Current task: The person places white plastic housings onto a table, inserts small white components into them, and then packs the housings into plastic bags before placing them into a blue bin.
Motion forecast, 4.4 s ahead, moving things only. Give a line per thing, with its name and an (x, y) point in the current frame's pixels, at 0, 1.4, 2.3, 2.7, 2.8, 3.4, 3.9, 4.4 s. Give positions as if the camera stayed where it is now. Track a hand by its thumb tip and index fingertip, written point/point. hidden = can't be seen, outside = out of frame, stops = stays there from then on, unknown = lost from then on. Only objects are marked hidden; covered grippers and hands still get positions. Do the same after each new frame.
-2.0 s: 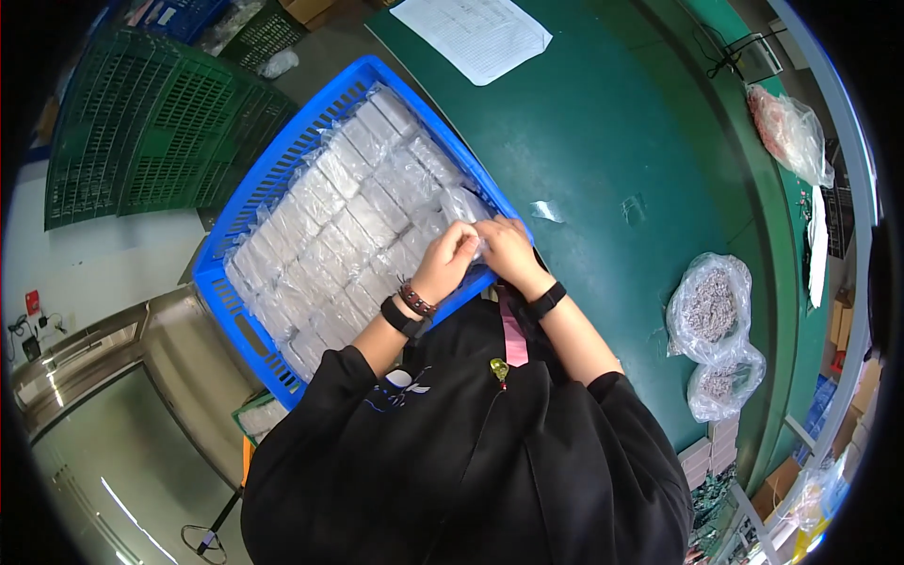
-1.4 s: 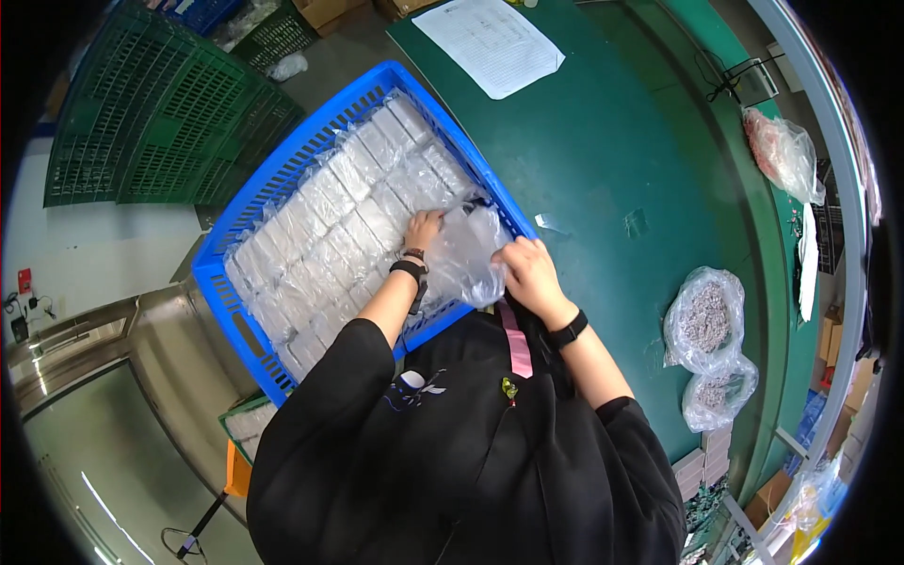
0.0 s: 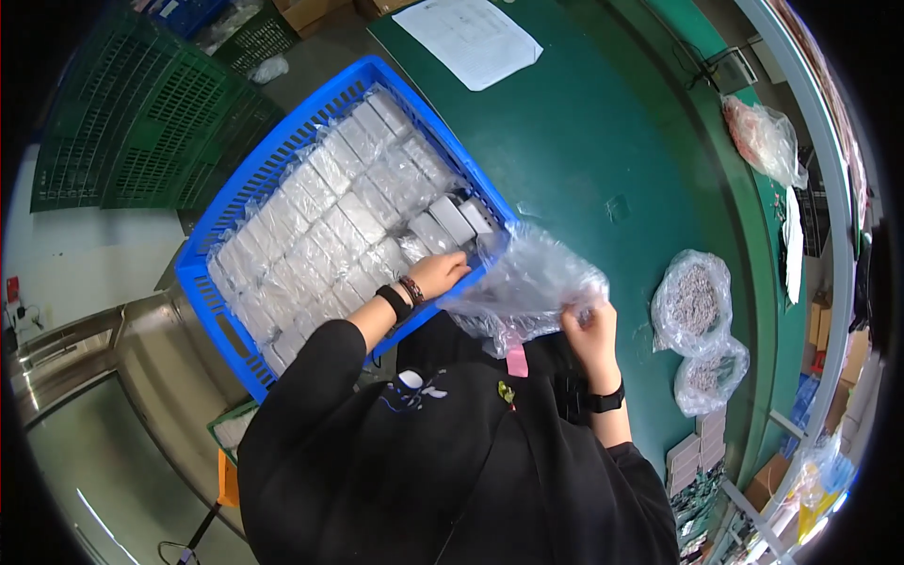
bunch of clear plastic bags: (530, 287) (542, 279) (457, 285) (532, 260) (528, 272) (471, 288) (393, 284) (476, 296)
left hand: (465, 262)/(458, 263) (382, 258)/(373, 249) (377, 286)/(375, 278) (349, 280)/(344, 271) (348, 280)/(343, 274) (370, 324)/(365, 324) (306, 304)/(302, 298) (311, 312)/(308, 304)
right hand: (575, 303)/(583, 289) (591, 290)/(592, 299) (438, 294)/(442, 287) (557, 254)/(563, 239) (546, 266)/(557, 253) (457, 326)/(454, 317) (408, 297)/(411, 287) (493, 293)/(498, 273)

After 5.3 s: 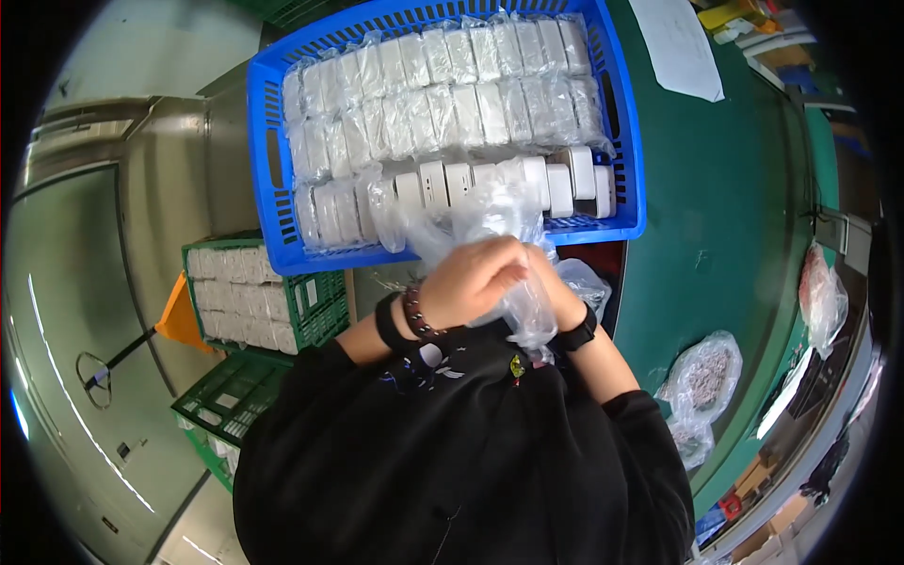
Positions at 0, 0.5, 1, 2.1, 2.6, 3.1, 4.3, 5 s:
bunch of clear plastic bags: (506, 240) (641, 264) (502, 253) (490, 290) (400, 254) (392, 222) (422, 261) (375, 266)
left hand: (521, 269)/(516, 258) (412, 246)/(400, 243) (375, 226)/(382, 216) (342, 190)/(341, 181) (330, 241)/(325, 242) (283, 186)/(287, 177) (293, 246)/(295, 250) (286, 235)/(282, 232)
right hand: (503, 275)/(493, 245) (668, 268)/(657, 246) (507, 270)/(498, 264) (484, 295)/(495, 292) (358, 272)/(365, 222) (404, 222)/(416, 201) (442, 286)/(447, 257) (377, 295)/(381, 258)

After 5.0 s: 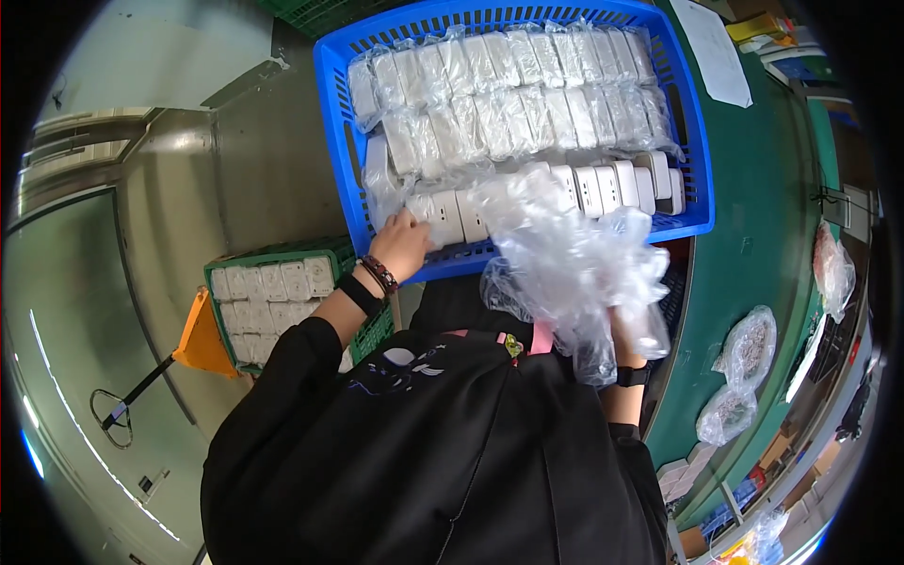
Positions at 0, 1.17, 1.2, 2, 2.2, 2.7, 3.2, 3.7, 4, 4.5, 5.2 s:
bunch of clear plastic bags: (579, 268) (600, 284) (601, 285) (672, 327) (749, 349) (762, 418) (750, 419) (805, 405) (793, 399) (795, 410) (797, 455)
single clear plastic bag: hidden hidden hidden (640, 201) (738, 257) (814, 374) (848, 364) (818, 399) (824, 381) (833, 368) (837, 382)
left hand: (431, 240)/(422, 236) (392, 155)/(390, 149) (396, 172)/(395, 165) (647, 261)/(653, 252) (745, 364)/(759, 361) (829, 379)/(833, 364) (852, 361)/(848, 361) (820, 394)/(816, 392) (844, 382)/(839, 390) (842, 382)/(836, 389) (850, 363)/(845, 368)
right hand: (581, 297)/(590, 260) (605, 287)/(612, 262) (605, 288)/(613, 263) (671, 321)/(673, 285) (722, 357)/(727, 328) (765, 462)/(770, 448) (753, 425)/(756, 413) (806, 405)/(812, 398) (789, 392)/(795, 385) (798, 389)/(801, 385) (810, 445)/(812, 425)

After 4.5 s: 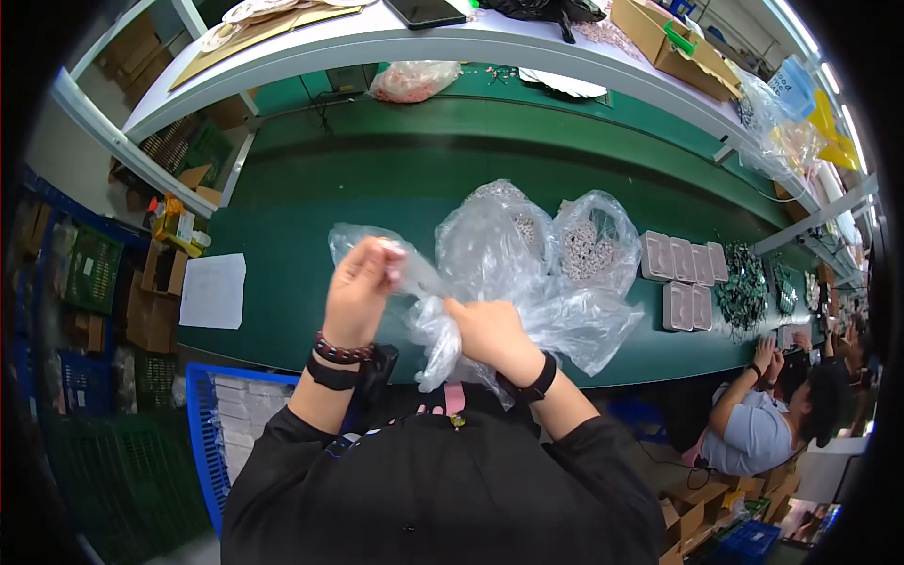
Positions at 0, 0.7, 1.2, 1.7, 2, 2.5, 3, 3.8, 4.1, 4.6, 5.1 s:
bunch of clear plastic bags: (508, 299) (559, 384) (487, 305) (490, 272) (484, 274) (512, 250) (567, 243) (521, 259) (451, 246) (445, 317) (424, 343)
single clear plastic bag: (384, 260) (416, 232) (474, 256) (489, 271) (481, 270) (512, 250) (552, 244) (518, 261) (451, 246) (445, 317) (424, 344)
left hand: (379, 253)/(404, 261) (349, 219)/(362, 234) (460, 329)/(462, 334) (468, 322)/(469, 309) (444, 277)/(439, 271) (448, 293)/(452, 270) (460, 281)/(463, 254) (478, 294)/(475, 264) (434, 271)/(429, 248) (399, 337)/(407, 316) (368, 392)/(358, 376)
right hand: (450, 329)/(451, 307) (552, 316)/(509, 303) (526, 285)/(494, 259) (489, 258)/(489, 228) (468, 327)/(462, 299) (484, 296)/(485, 267) (530, 280)/(523, 255) (508, 281)/(495, 264) (474, 297)/(460, 280) (431, 365)/(427, 348) (414, 372)/(405, 368)

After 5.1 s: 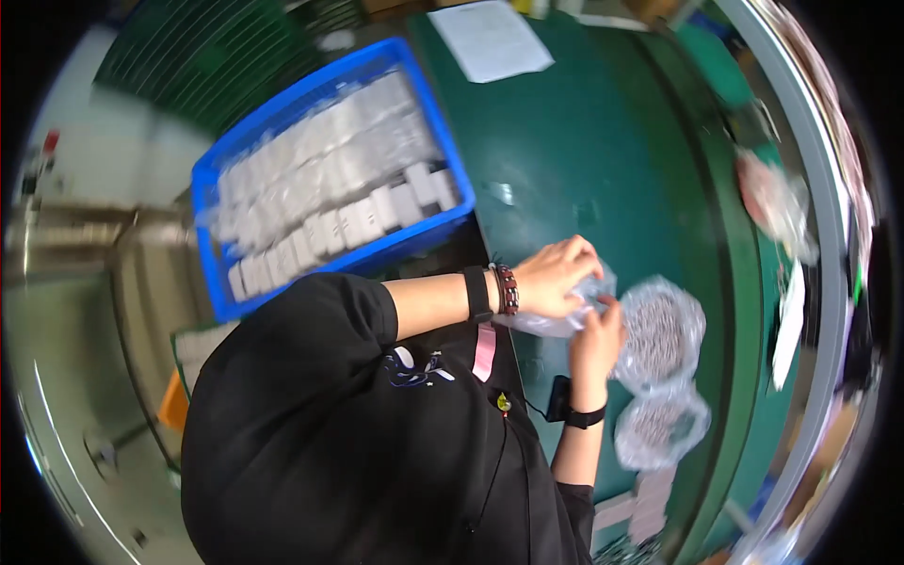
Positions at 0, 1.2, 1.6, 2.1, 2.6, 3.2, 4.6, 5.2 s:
bunch of clear plastic bags: (568, 299) (564, 101) stops
single clear plastic bag: (568, 299) (565, 101) stops
bunch of clear plastic bags: hidden hidden hidden hidden hidden (383, 114) (358, 137) (351, 127)
left hand: (574, 291)/(590, 275) (394, 117)/(392, 116) (390, 96)/(388, 93) (400, 107)/(401, 104) (397, 107)/(400, 107) (364, 98)/(368, 89) (339, 129)/(336, 121) (344, 131)/(343, 135)
right hand: (591, 325)/(591, 314) (413, 142)/(422, 122) (428, 142)/(436, 124) (435, 145)/(447, 125) (436, 142)/(448, 120) (383, 125)/(384, 106) (359, 126)/(358, 125) (353, 138)/(358, 138)

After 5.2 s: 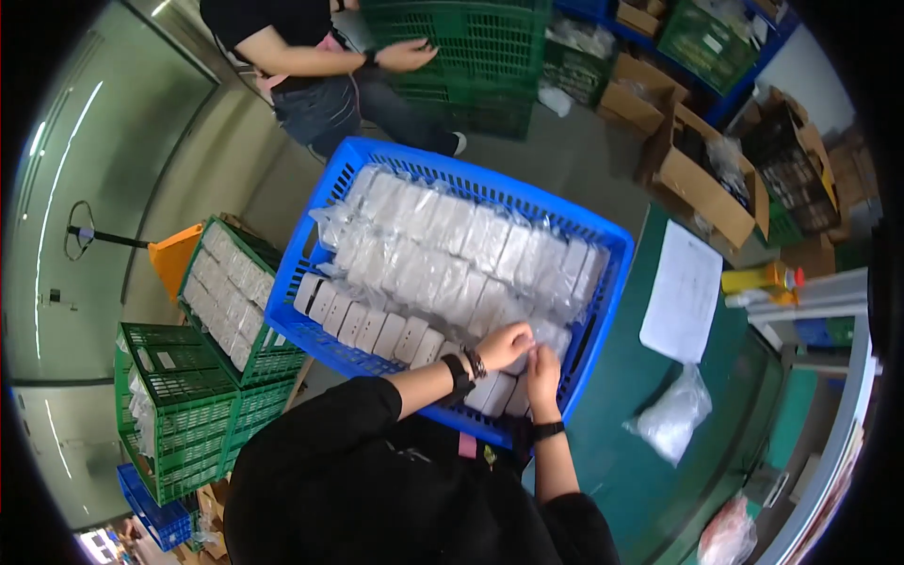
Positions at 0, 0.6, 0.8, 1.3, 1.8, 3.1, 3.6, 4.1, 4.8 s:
bunch of clear plastic bags: (540, 342) (539, 370) (498, 388) (462, 294) (453, 293) (420, 375) (365, 325) (371, 297) (373, 290)
left hand: (532, 344)/(528, 343) (545, 328)/(554, 330) (535, 348)/(541, 336) (446, 268)/(455, 255) (454, 266)/(452, 261) (414, 338)/(445, 352) (367, 255)/(370, 244) (356, 248)/(362, 235) (350, 226)/(353, 215)
right hand: (531, 350)/(534, 354) (527, 374)/(550, 347) (514, 385)/(520, 364) (478, 280)/(475, 257) (473, 277)/(479, 263) (429, 381)/(431, 355) (383, 304)/(385, 299) (368, 256)/(372, 244) (370, 252)/(373, 251)

